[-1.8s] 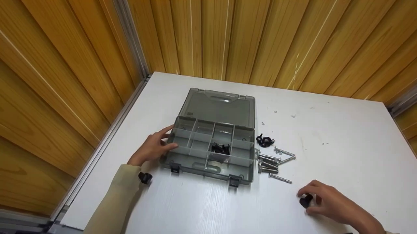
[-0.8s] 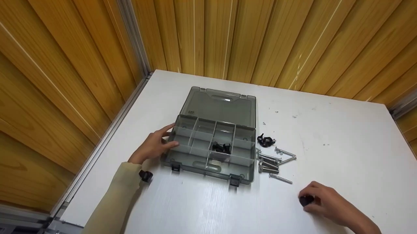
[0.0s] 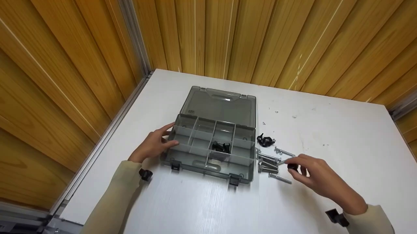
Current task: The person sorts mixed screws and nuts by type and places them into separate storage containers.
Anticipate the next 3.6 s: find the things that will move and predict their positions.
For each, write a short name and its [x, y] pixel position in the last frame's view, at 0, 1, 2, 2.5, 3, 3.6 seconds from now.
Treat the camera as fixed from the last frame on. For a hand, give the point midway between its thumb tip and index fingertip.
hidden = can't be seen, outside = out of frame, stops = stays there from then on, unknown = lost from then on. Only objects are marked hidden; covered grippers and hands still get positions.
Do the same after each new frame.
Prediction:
black plastic knob screw: [293, 167] [244, 137] [222, 146] stops
right hand: [290, 171] [242, 143] [225, 150] [224, 151] [224, 147] [250, 131]

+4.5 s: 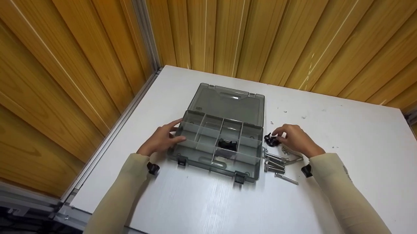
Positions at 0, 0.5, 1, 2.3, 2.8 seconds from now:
black wing nut: [274, 138] [274, 138] [274, 138] [269, 127] [254, 126]
right hand: [279, 139] [279, 141] [279, 141] [275, 128] [258, 126]

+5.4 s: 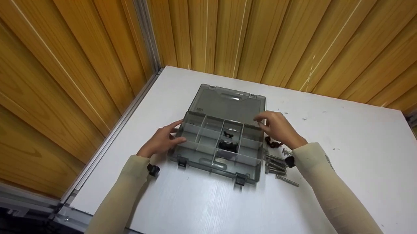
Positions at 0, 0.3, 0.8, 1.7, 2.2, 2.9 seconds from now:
black wing nut: [272, 144] [272, 144] [276, 144] [278, 141] [277, 135] [260, 126]
right hand: [259, 124] [273, 134] [285, 147] [286, 143] [285, 136] [266, 126]

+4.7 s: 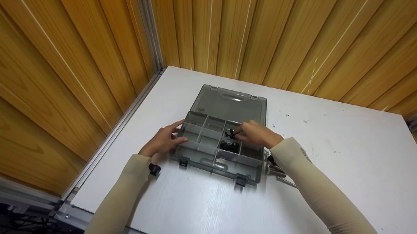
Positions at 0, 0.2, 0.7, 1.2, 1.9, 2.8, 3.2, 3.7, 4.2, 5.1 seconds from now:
black wing nut: hidden hidden hidden [269, 140] [269, 140] [269, 141] [272, 134] [263, 127] [247, 128] [233, 134]
right hand: [238, 138] [238, 139] [247, 128] [270, 130] [274, 140] [274, 141] [279, 136] [270, 130] [252, 133] [240, 137]

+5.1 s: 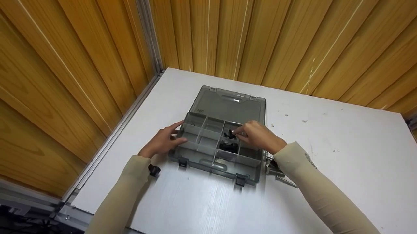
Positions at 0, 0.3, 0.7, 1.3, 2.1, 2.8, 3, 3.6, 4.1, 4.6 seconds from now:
black wing nut: [276, 145] [276, 145] [276, 145] [276, 145] [276, 145] [276, 145] [275, 145] [275, 145] [276, 142] [276, 135]
right hand: [238, 138] [238, 140] [238, 141] [238, 141] [250, 133] [275, 139] [279, 144] [279, 148] [281, 145] [282, 140]

